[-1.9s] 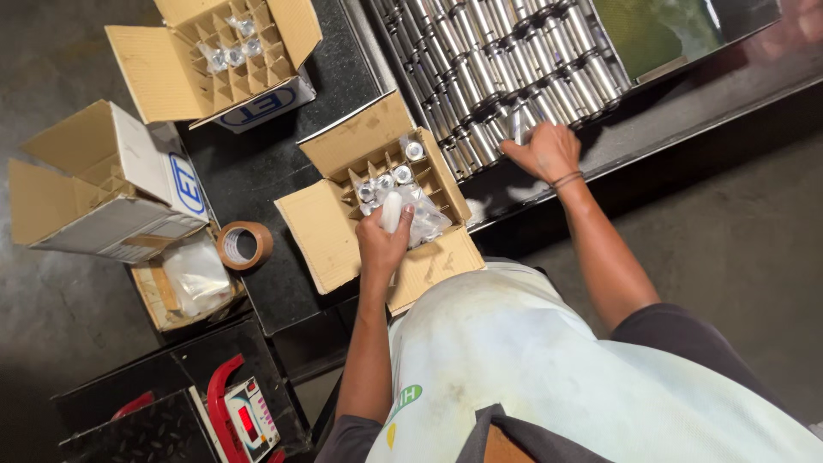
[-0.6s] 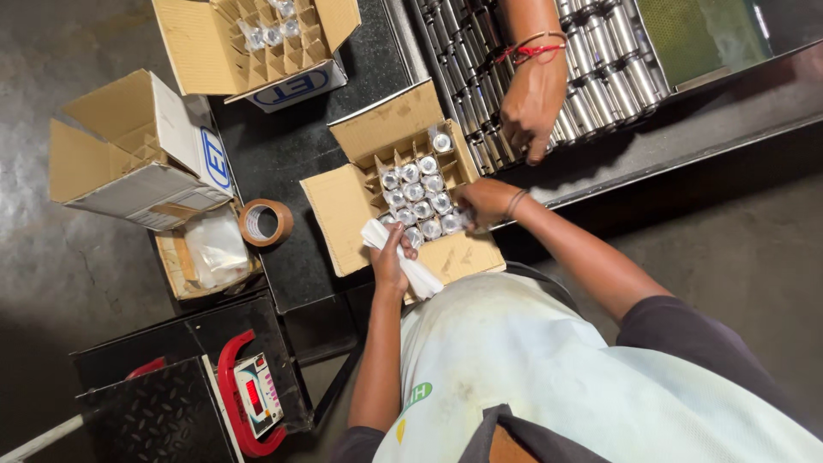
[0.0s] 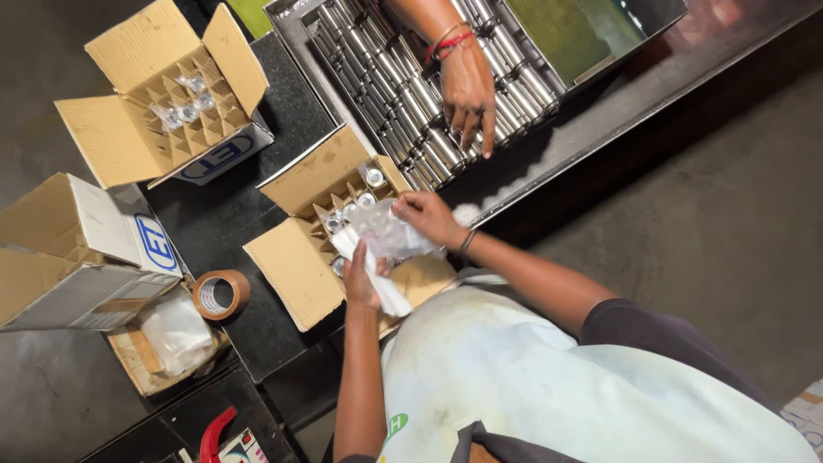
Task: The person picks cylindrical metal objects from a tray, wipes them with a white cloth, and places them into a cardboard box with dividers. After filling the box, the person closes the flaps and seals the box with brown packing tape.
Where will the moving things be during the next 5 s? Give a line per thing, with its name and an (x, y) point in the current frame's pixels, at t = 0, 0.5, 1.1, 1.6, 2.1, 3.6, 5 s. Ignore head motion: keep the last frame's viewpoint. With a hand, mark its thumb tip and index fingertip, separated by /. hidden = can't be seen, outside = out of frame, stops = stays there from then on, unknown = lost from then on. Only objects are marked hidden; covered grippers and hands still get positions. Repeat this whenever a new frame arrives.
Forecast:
bundle of white plastic bags: (369, 271) (354, 254) (363, 245) (371, 276) (375, 291) (364, 249) (384, 280)
metal cylinder: hidden hidden (437, 184) (411, 250) hidden hidden (393, 211)
metal cylinder: hidden hidden hidden hidden hidden (410, 230) (382, 260)
clear plastic bag: (390, 231) (382, 244) (385, 227) (398, 246) hidden hidden hidden
clear plastic bag: hidden hidden hidden hidden hidden (375, 220) (363, 249)
left hand: (362, 240)/(368, 232) (369, 251)/(363, 250) (375, 237)/(368, 236) (362, 242)/(368, 246) (368, 260)/(365, 265) (377, 243)/(378, 240) (362, 265)/(368, 248)
right hand: (389, 209)/(395, 217) (429, 227)/(424, 193) (456, 180)/(454, 194) (417, 245)/(407, 234) (408, 216)/(407, 208) (430, 206)/(425, 229) (381, 257)/(382, 249)

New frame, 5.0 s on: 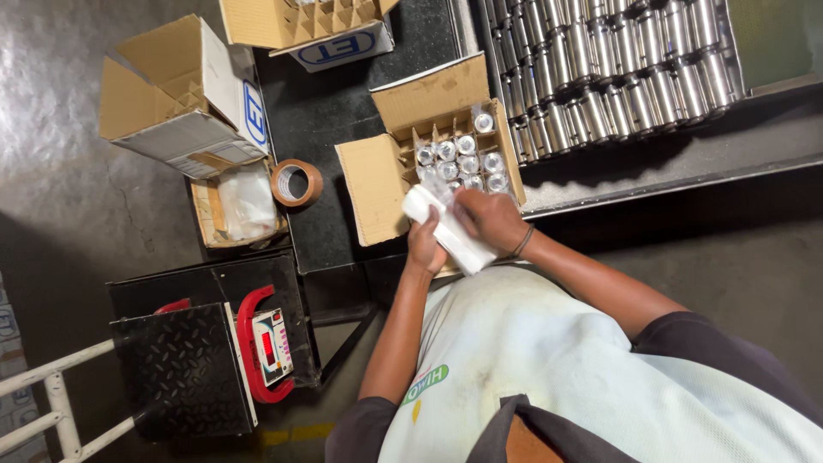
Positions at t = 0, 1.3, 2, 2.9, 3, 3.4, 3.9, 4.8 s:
bundle of white plastic bags: (447, 229) (444, 220) (429, 237) (434, 222) (427, 212) (444, 230) (423, 200) (450, 194)
metal cylinder: (457, 208) (479, 197) hidden (482, 147) stops
metal cylinder: hidden hidden hidden hidden hidden hidden (567, 131) (518, 193)
clear plastic bag: (440, 190) (463, 197) hidden hidden hidden hidden hidden hidden
clear plastic bag: hidden hidden hidden (473, 187) (478, 194) (469, 214) (455, 182) (475, 177)
left hand: (433, 205)/(444, 191) (458, 196)/(464, 192) (433, 209)/(434, 204) (445, 188)/(450, 187) (439, 192)/(437, 192) (450, 200)/(455, 197) (439, 195)/(433, 196) (465, 193)/(461, 192)
right hand: (456, 205)/(459, 198) (478, 190)/(476, 168) (481, 134)/(492, 124) (486, 169)/(486, 177) (491, 170)/(494, 179) (464, 216)/(458, 182) (542, 167)/(570, 152) (535, 176)/(523, 197)

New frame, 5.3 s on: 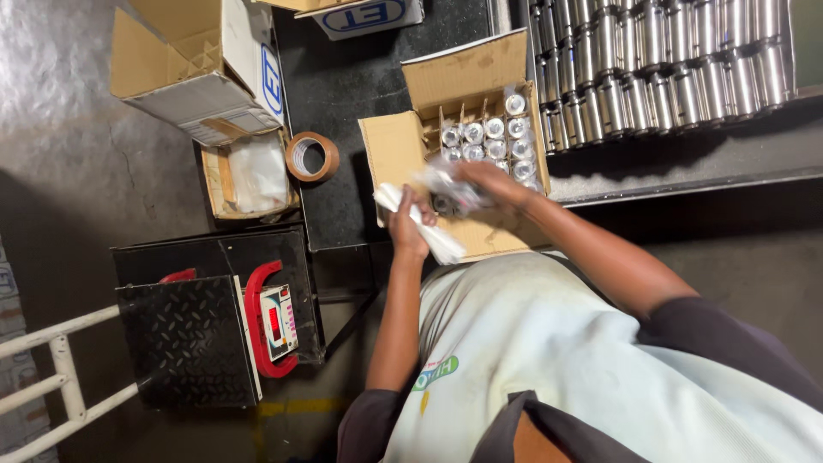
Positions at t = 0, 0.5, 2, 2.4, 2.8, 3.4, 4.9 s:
bundle of white plastic bags: (419, 224) (415, 238) (446, 186) (437, 201) (437, 214) (388, 238) (443, 203)
metal cylinder: (459, 190) hidden (437, 165) stops
metal cylinder: hidden hidden (594, 109) (491, 191) (476, 192) hidden (427, 143)
clear plastic bag: hidden hidden (478, 181) (467, 168) (464, 192) hidden hidden
left hand: (409, 187)/(414, 194) (411, 215)/(418, 208) (469, 186)/(458, 194) (458, 180)/(458, 186) (441, 186)/(446, 189) (377, 203)/(384, 216) (443, 173)/(454, 160)
right hand: (451, 175)/(440, 177) (413, 160)/(419, 149) (578, 131)/(603, 117) (513, 180)/(499, 191) (471, 179)/(468, 161) (407, 157)/(415, 145) (498, 156)/(497, 160)

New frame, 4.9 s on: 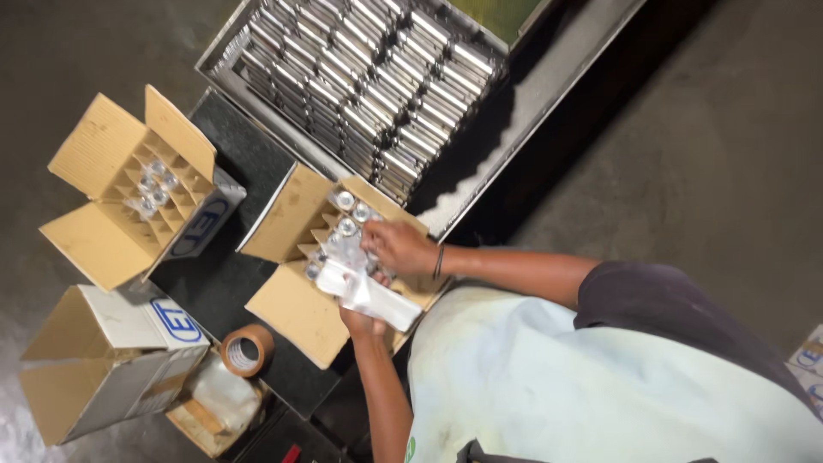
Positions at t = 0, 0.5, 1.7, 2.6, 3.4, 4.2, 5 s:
bundle of white plastic bags: (368, 295) (361, 306) (362, 292) (337, 289) (369, 290) (354, 355) (359, 359)
metal cylinder: hidden hidden hidden (448, 107) (376, 248) (297, 267) hidden
clear plastic bag: (350, 252) (354, 252) (369, 276) (356, 254) (334, 242) (283, 270) hidden
left hand: (347, 276)/(350, 258) (341, 280)/(345, 267) (377, 275)/(369, 268) (352, 274)/(352, 283) (380, 276)/(380, 273) (322, 341)/(336, 344) (335, 345)/(340, 340)
right hand: (362, 242)/(367, 242) (376, 240)/(365, 241) (382, 300)/(357, 269) (442, 134)/(452, 102) (385, 260)/(389, 250) (304, 281)/(291, 255) (298, 251)/(290, 248)

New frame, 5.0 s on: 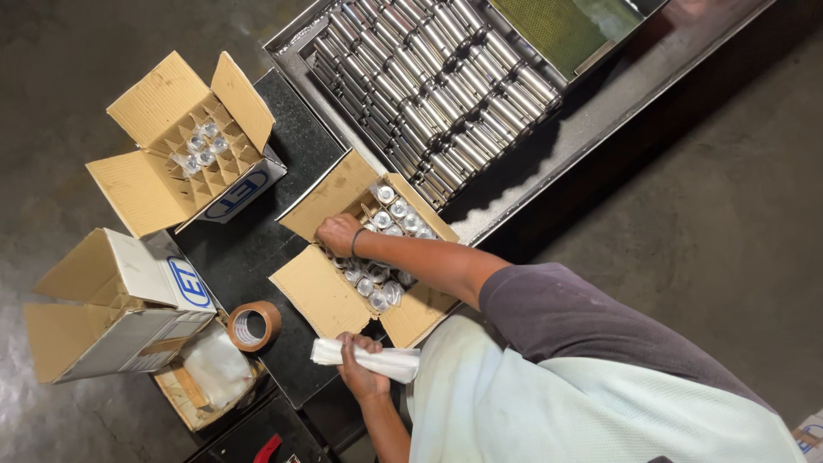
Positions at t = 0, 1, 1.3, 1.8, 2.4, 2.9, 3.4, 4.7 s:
bundle of white plastic bags: (365, 359) (381, 305) (406, 286) (379, 288) (385, 273) (387, 293) (382, 336) (370, 270)
metal cylinder: hidden hidden hidden hidden (433, 254) (421, 276) (341, 231) (343, 230)
clear plastic bag: hidden (415, 277) (424, 271) (399, 264) (398, 239) (409, 271) (337, 234) hidden
left hand: (344, 340)/(349, 336) (384, 279)/(389, 273) (416, 264)/(414, 264) (389, 284)/(382, 286) (396, 261)/(397, 263) (372, 269)/(375, 263) (367, 310)/(368, 305) (387, 266)/(381, 275)
right hand: (325, 239)/(317, 235) (411, 257)/(417, 250) (419, 288)/(399, 262) (451, 218)/(450, 192) (449, 231)/(448, 250) (414, 265)/(405, 263) (322, 239)/(331, 223) (424, 142)/(447, 130)

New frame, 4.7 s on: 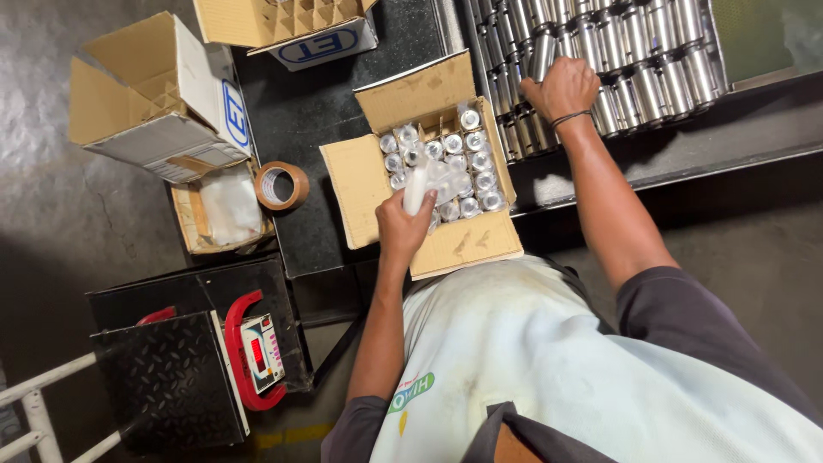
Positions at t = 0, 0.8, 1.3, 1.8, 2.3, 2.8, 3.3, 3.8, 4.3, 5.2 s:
bundle of white plastic bags: (415, 189) (408, 229) (415, 226) (427, 205) (411, 191) (420, 189) (431, 230) (440, 210) (402, 232) (373, 258)
metal cylinder: (543, 58) (480, 150) (427, 129) stops
metal cylinder: hidden hidden hidden hidden (595, 114) (476, 190) (465, 208) (461, 206) (433, 216) (446, 126)
clear plastic bag: (445, 180) (460, 134) hidden hidden hidden hidden hidden hidden hidden hidden
clear plastic bag: hidden hidden hidden (444, 199) (447, 174) (443, 164) (458, 208) (431, 193) (424, 203) hidden
left hand: (433, 193)/(422, 198) (407, 196)/(412, 206) (415, 201)/(415, 190) (449, 196)/(447, 195) (433, 196)/(427, 199) (444, 190)/(442, 189) (445, 205)/(450, 208) (458, 218)/(458, 224) (390, 195)/(396, 209) (383, 253)/(378, 253)
right hand: (529, 84)/(560, 83) (474, 160)/(485, 139) (436, 195)/(439, 180) (454, 221)/(442, 180) (555, 145)/(595, 117) (503, 185)/(485, 190) (467, 194)/(457, 182) (462, 200)/(453, 187) (433, 211)/(420, 197) (435, 135)/(453, 114)

